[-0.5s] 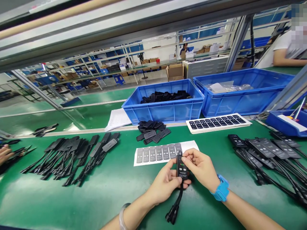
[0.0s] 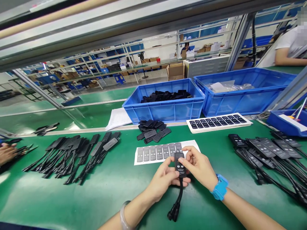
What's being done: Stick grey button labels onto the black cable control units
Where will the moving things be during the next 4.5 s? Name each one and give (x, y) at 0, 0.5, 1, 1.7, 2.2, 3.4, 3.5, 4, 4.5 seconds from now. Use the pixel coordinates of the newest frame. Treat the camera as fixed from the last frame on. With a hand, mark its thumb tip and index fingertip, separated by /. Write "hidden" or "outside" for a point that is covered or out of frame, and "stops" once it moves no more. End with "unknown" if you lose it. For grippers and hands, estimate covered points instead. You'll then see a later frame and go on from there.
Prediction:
black cable control unit: (180, 165) (175, 162) (195, 146) (251, 145) stops
black cable control unit: (110, 145) (110, 145) (110, 145) (110, 145) (110, 145) (180, 165) (180, 164) (182, 166) (183, 166)
grey button label: (178, 148) (178, 148) (178, 148) (178, 148) (193, 142) (183, 160) (184, 162) (182, 167) (183, 167)
white sheet of grey labels: (166, 152) (166, 152) (166, 152) (170, 156) (172, 151) (168, 151) stops
left hand: (181, 171)/(179, 162) (178, 163)/(176, 158) (178, 168)/(178, 153) (173, 172)/(179, 158) (158, 153)/(160, 143) (182, 176)/(180, 164) (182, 177)/(180, 162) (184, 179)/(182, 162) (186, 176)/(183, 162)
right hand: (180, 160)/(181, 152) (179, 164)/(173, 155) (196, 151)/(193, 136) (189, 150)/(186, 145) (201, 141)/(201, 140) (189, 152)/(190, 156) (187, 152)/(190, 156) (184, 157)/(185, 158) (184, 158)/(186, 159)

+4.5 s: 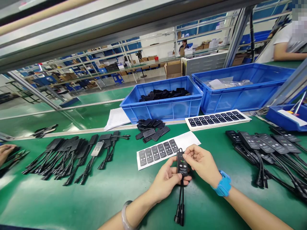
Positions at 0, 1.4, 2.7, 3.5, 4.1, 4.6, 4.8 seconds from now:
black cable control unit: (182, 164) (202, 137) hidden hidden hidden hidden hidden
black cable control unit: (115, 136) (115, 136) (115, 136) (118, 142) (135, 137) (180, 164) (180, 164)
grey button label: (174, 146) (174, 146) (186, 143) (183, 152) (182, 152) (182, 164) (181, 164)
white sheet of grey labels: (167, 149) (165, 150) (177, 152) stops
left hand: (185, 173)/(182, 160) (179, 166)/(177, 153) (154, 145)/(152, 138) (124, 143)/(118, 145) (137, 143)/(135, 141) (183, 178)/(182, 160) (183, 178)/(181, 160)
right hand: (183, 155)/(185, 156) (201, 144)/(201, 128) (196, 141)/(195, 141) (191, 148)/(191, 148) (190, 147)/(190, 148) (185, 152)/(186, 154) (183, 153)/(184, 156)

